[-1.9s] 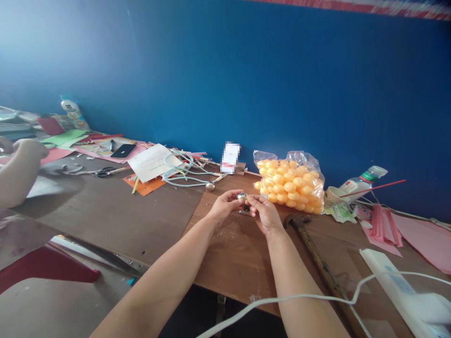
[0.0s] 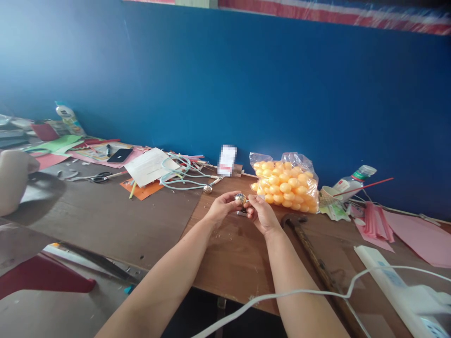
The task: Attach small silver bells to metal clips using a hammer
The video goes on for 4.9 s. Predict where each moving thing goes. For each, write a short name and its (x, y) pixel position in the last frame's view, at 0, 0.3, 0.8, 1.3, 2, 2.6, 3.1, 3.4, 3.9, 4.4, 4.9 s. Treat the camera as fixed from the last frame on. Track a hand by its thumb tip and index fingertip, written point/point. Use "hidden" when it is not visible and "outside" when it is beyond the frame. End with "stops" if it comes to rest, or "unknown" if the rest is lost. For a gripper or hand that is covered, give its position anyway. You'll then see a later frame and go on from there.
claw hammer with wooden handle: (316, 264) (316, 264) (317, 266) (318, 268) (269, 278) (266, 275) (278, 276) (313, 274) (322, 273) (326, 269) (326, 269)
left hand: (241, 201)/(240, 192) (243, 202)/(241, 194) (238, 197)/(239, 192) (237, 197)/(239, 193) (242, 202)/(243, 194) (242, 201)/(242, 193) (240, 200)/(241, 193) (237, 198)/(239, 191) stops
right hand: (249, 196)/(249, 200) (244, 199)/(247, 201) (279, 221)/(283, 220) (308, 249)/(310, 255) (264, 243)/(258, 240) (263, 244)/(258, 240) (272, 249)/(269, 244) (303, 256)/(306, 252) (309, 254)/(312, 247) (245, 208)/(243, 210) (245, 209)/(244, 210)

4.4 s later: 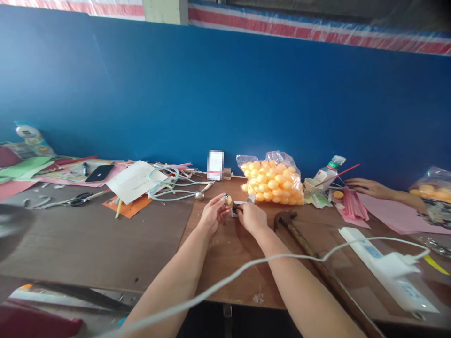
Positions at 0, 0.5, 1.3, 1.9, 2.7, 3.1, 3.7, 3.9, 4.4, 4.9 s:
left hand: (226, 199)/(225, 194) (228, 200)/(227, 196) (228, 202)/(227, 197) (226, 201)/(227, 195) (232, 204)/(230, 194) stops
right hand: (239, 210)/(237, 212) (239, 210)/(238, 212) (240, 207)/(239, 209) (240, 201)/(240, 200) (240, 201)/(240, 201) stops

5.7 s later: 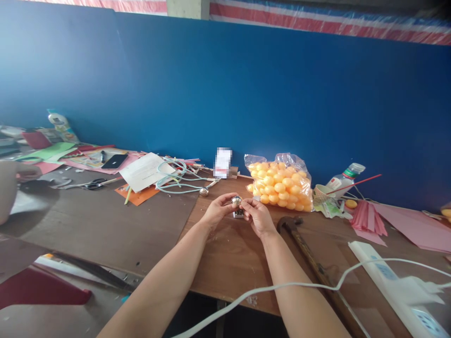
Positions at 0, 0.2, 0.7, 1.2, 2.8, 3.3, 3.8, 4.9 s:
claw hammer with wooden handle: (314, 263) (314, 263) (314, 263) (314, 263) (314, 263) (315, 263) (316, 263) (267, 268)
right hand: (242, 202)/(243, 204) (243, 203)/(243, 204) (244, 202)/(244, 204) (243, 202)/(243, 204) (243, 202)/(244, 206) (260, 198)/(261, 204) (309, 253)/(315, 252) (264, 249)/(259, 244)

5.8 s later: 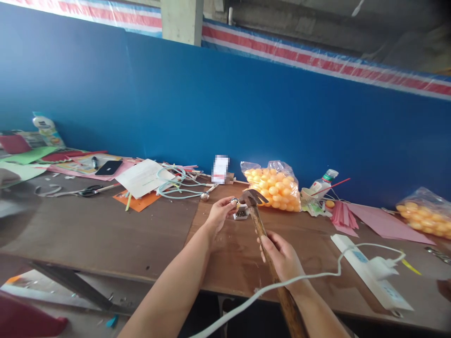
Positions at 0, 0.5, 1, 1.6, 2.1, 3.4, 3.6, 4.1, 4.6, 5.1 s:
claw hammer with wooden handle: (268, 251) (270, 253) (296, 262) (305, 257) (304, 253) stops
right hand: (262, 236)/(256, 233) (264, 238)/(258, 236) (285, 247)/(285, 242) (294, 245)/(296, 239) (240, 212)/(240, 215) (240, 209)/(239, 211) (241, 207)/(240, 211) (244, 209)/(242, 209) (237, 213)/(234, 214) (240, 210)/(238, 211)

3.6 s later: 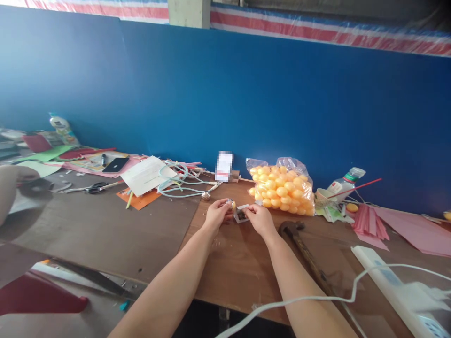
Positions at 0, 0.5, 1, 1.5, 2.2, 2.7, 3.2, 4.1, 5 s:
left hand: (233, 201)/(231, 200) (233, 201)/(230, 200) (234, 202)/(231, 200) (234, 202)/(231, 201) (234, 203)/(236, 200) (238, 206)/(241, 199) stops

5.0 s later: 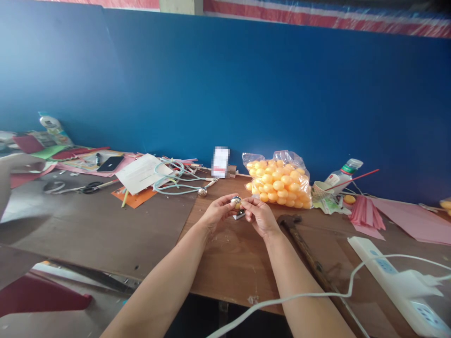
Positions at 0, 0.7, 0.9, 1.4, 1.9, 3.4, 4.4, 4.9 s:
claw hammer with wooden handle: (314, 262) (314, 262) (314, 262) (314, 262) (314, 262) (306, 284) (261, 275) (276, 275)
left hand: (236, 203)/(238, 195) (236, 204)/(238, 196) (236, 204)/(238, 196) (237, 204)/(239, 196) (237, 205)/(239, 196) (230, 198)/(232, 194) (233, 199)/(234, 197) (228, 195)/(231, 193)
right hand: (244, 202)/(243, 202) (243, 202)/(244, 204) (242, 203)/(244, 205) (243, 203)/(246, 206) (242, 202)/(244, 206) (300, 269)/(292, 266) (259, 257)/(252, 250) (270, 259)/(267, 248)

